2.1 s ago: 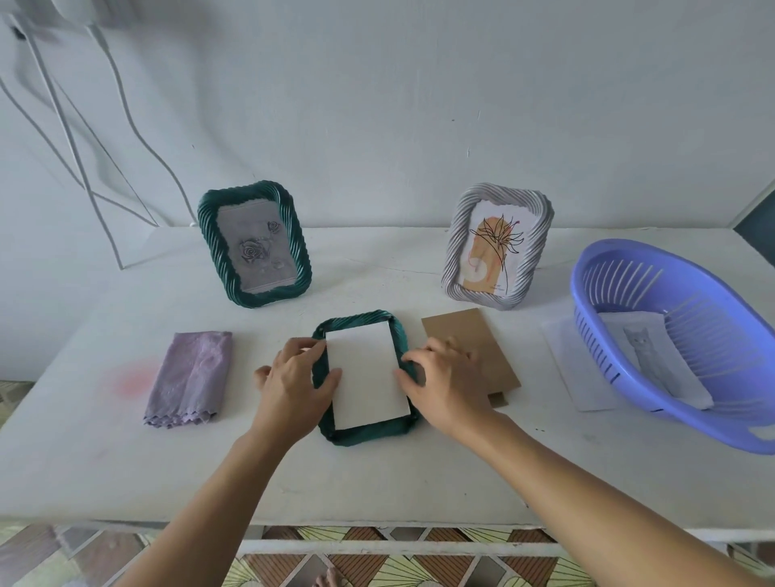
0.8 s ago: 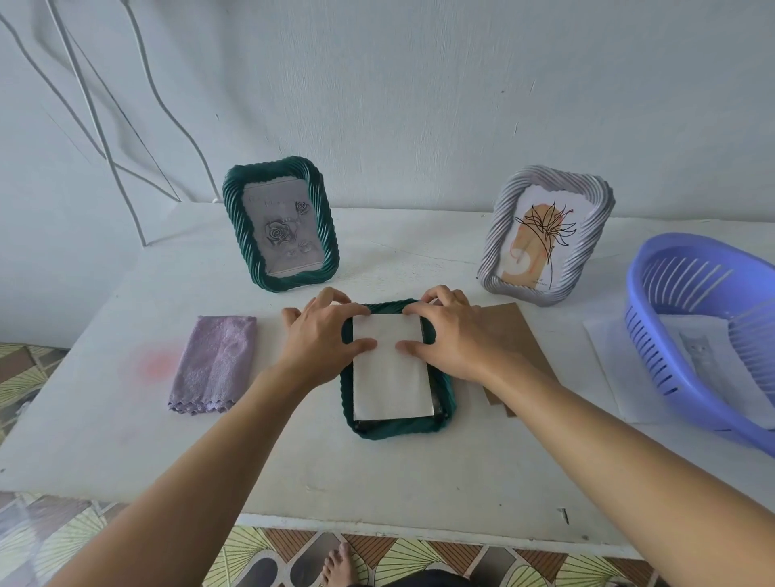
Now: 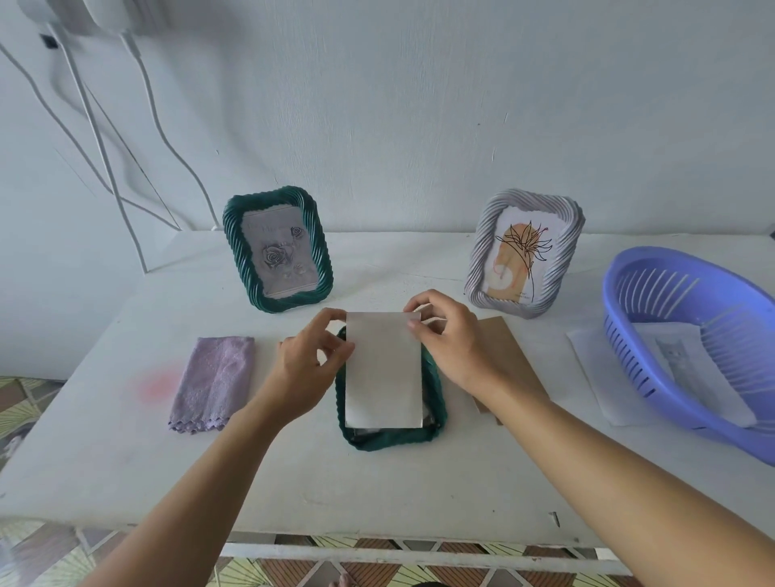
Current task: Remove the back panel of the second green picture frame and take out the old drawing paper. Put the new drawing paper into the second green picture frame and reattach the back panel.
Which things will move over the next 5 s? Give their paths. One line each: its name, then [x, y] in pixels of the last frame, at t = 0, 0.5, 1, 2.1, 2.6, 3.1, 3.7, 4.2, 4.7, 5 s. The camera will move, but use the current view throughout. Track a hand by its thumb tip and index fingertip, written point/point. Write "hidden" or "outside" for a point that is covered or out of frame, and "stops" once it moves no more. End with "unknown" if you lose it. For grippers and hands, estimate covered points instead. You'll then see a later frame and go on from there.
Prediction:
old off-white drawing paper: [384, 369] [422, 366] [506, 365] [612, 375] [596, 389] stops
cat drawing paper: [685, 369] [685, 369] [685, 369] hidden [694, 363] [683, 379] [683, 379] [696, 379] [714, 383] [729, 359]
left hand: [350, 344]/[349, 325] [382, 350]/[379, 315] [466, 351]/[467, 316] [581, 358]/[573, 325] [572, 344]/[571, 331] [610, 327]/[620, 325] [662, 342]/[646, 316] [654, 336]/[638, 321] [668, 325]/[660, 303] [687, 311]/[680, 305]
right hand: [412, 321]/[409, 316] [442, 312]/[443, 304] [600, 336]/[595, 312] [662, 359]/[658, 324] [640, 369]/[637, 336] [675, 357]/[673, 337] [697, 372]/[680, 328] [688, 388]/[670, 329] [705, 336]/[696, 319] [742, 318]/[749, 303]

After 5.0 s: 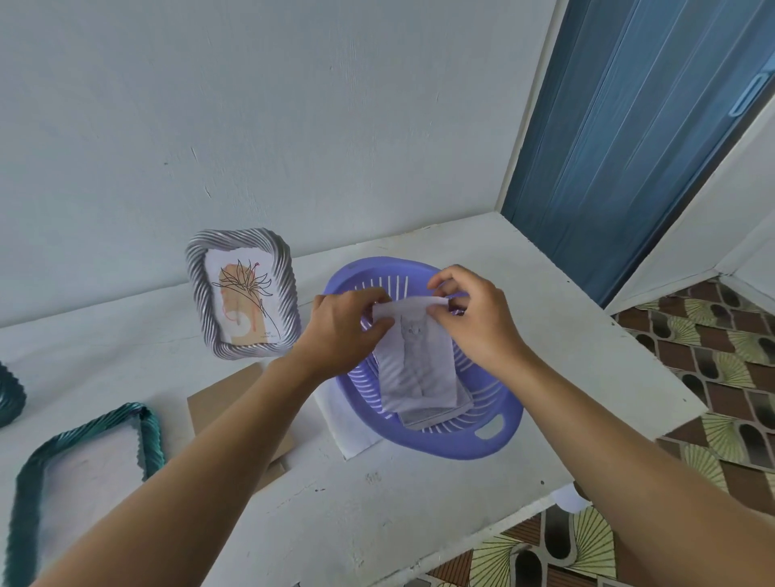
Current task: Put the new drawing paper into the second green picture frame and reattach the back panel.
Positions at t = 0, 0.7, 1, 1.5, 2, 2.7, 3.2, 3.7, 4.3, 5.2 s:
cat drawing paper: [417, 356] [160, 436] [44, 497] outside outside [22, 523] [15, 533] outside outside outside
left hand: [389, 315]/[386, 310] [135, 387]/[130, 361] [67, 470]/[66, 439] outside/[8, 450] [2, 504]/outside [35, 518]/[37, 469] [47, 528]/[48, 482] outside/[52, 492] [57, 557]/[59, 481] [62, 551]/[62, 461]
right hand: [434, 308]/[431, 294] [201, 402]/[206, 357] [92, 439]/[91, 401] outside [93, 474]/[71, 447] [118, 495]/[120, 441] [112, 501]/[103, 454] [101, 521]/[110, 472] [98, 525]/[104, 472] [99, 522]/[105, 457]

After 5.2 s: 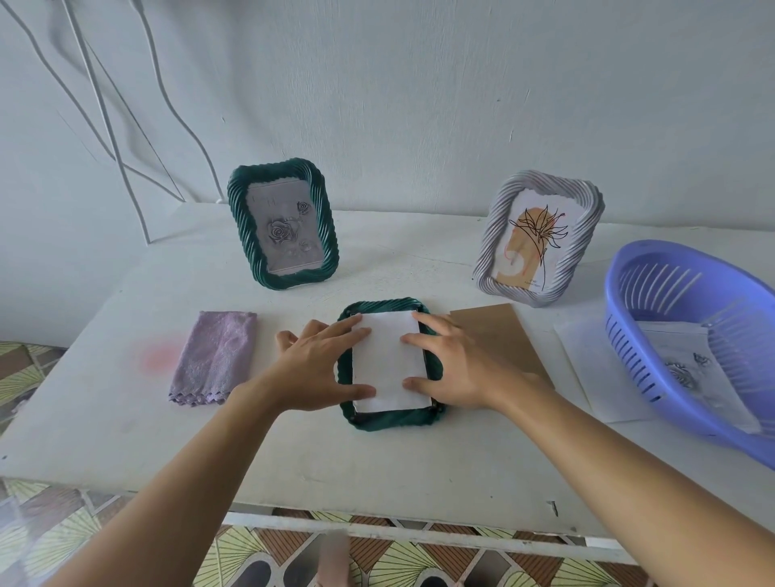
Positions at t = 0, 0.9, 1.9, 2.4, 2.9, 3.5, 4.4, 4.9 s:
cat drawing paper: [390, 362] [408, 355] [408, 355] [408, 355] hidden hidden hidden hidden
brown cardboard back panel: [501, 346] [501, 346] [495, 345] [439, 334] [383, 360] [391, 358] stops
left hand: [376, 387]/[371, 323] [417, 339]/[415, 317] [506, 333]/[501, 302] [410, 329]/[418, 296] [365, 356]/[363, 324] [374, 351]/[369, 330] [368, 356]/[361, 331] [369, 352]/[360, 329]
right hand: [404, 379]/[402, 333] [494, 343]/[515, 315] [500, 312]/[484, 310] [448, 329]/[471, 284] [415, 355]/[411, 305] [403, 350]/[409, 321] stops

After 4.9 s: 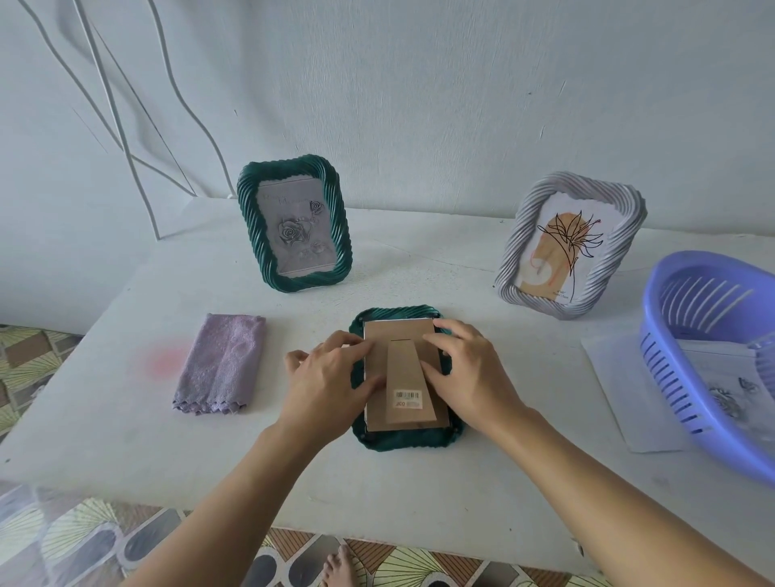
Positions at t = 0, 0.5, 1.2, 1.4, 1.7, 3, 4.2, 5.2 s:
left hand: [382, 365]/[373, 338] [384, 368]/[374, 336] [386, 398]/[375, 345] [386, 399]/[376, 348] [385, 399]/[381, 360] [384, 399]/[380, 361] [394, 400]/[390, 327] [373, 327]/[368, 311]
right hand: [419, 362]/[423, 336] [420, 363]/[424, 338] [425, 382]/[428, 351] [427, 395]/[436, 368] [430, 394]/[432, 382] [436, 379]/[436, 369] [424, 346]/[427, 317] [429, 346]/[415, 317]

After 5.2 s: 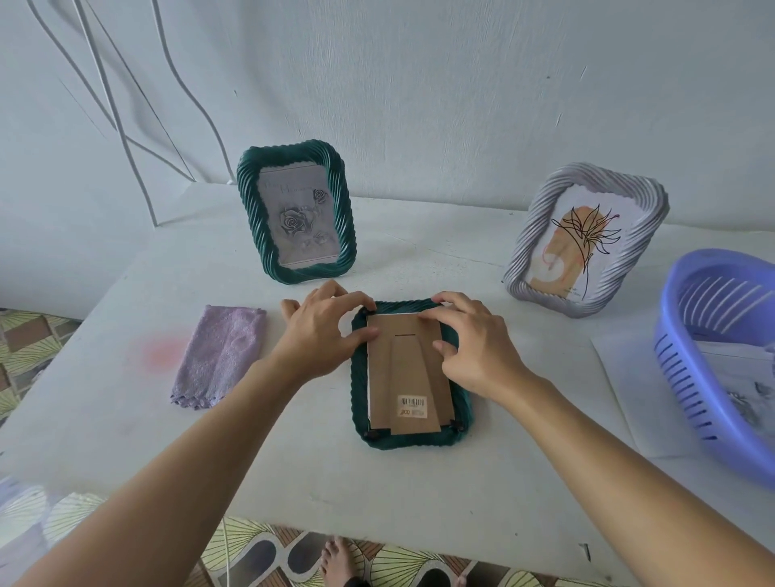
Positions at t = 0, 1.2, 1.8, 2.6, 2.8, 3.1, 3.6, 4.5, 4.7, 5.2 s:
green woven picture frame: [409, 374] [409, 374] [409, 374] [409, 374] [409, 374] [409, 374] [404, 375] [446, 355] [466, 352] [448, 350]
brown cardboard back panel: [408, 372] [402, 375] [404, 378] [404, 377] [405, 377] [403, 374] [400, 371] [478, 404] hidden hidden
left hand: [377, 322]/[372, 305] [375, 398]/[375, 383] [380, 430]/[371, 428] [375, 409]/[377, 409] [382, 412]/[372, 400] [385, 415]/[361, 363] [382, 400]/[353, 344] [413, 346]/[432, 317] [411, 350]/[434, 317] [389, 355]/[377, 322]
right hand: [435, 343]/[421, 313] [402, 387]/[402, 362] [393, 408]/[403, 367] [391, 401]/[405, 370] [388, 399]/[406, 370] [375, 409]/[398, 370] [376, 387]/[388, 345] [421, 313]/[426, 326] [452, 308]/[451, 328] [480, 322]/[493, 342]

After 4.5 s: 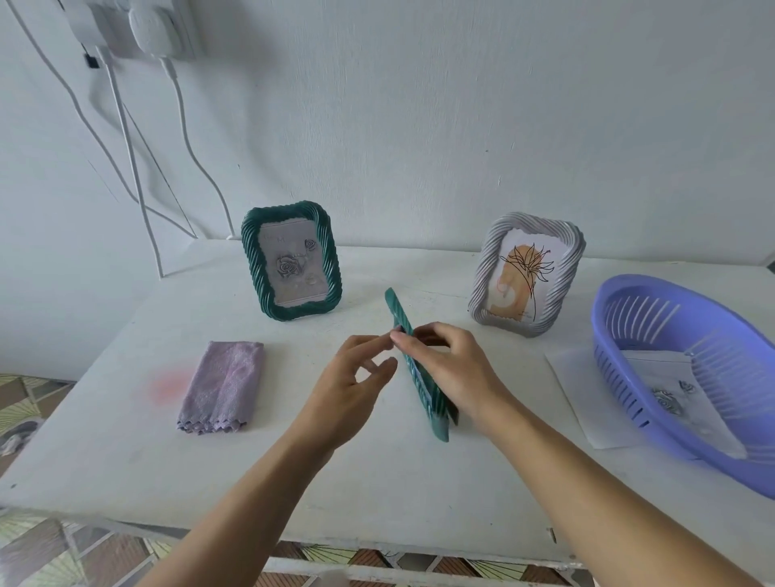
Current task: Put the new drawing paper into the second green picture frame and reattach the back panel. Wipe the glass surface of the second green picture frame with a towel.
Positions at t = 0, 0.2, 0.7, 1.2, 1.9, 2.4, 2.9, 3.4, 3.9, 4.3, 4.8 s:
green woven picture frame: [419, 364] [435, 362] [421, 363] [391, 363] [391, 378] stops
cat drawing paper: hidden hidden [419, 363] [391, 361] [389, 375] [392, 378] [385, 368] stops
folded lilac towel: [223, 386] [223, 386] [223, 386] [223, 386] [223, 386] [223, 386] [229, 377] [240, 389] [263, 378] [287, 353] [393, 331]
left hand: [391, 357]/[405, 333] [390, 363]/[407, 334] [372, 371]/[361, 345] [345, 365]/[338, 319] [348, 370]/[345, 346] [351, 372]/[352, 358] [247, 359]/[241, 349] [229, 375]/[214, 355] [237, 355]/[236, 352] [253, 334]/[248, 333] [347, 321]/[342, 306]
right hand: [396, 328]/[401, 342] [420, 324]/[421, 342] [445, 336]/[456, 353] [431, 349]/[434, 313] [418, 379]/[430, 332] [420, 382]/[424, 344] [392, 359]/[390, 348] [292, 351]/[288, 341] [265, 361]/[287, 320] [289, 334]/[285, 327] [388, 315]/[393, 302]

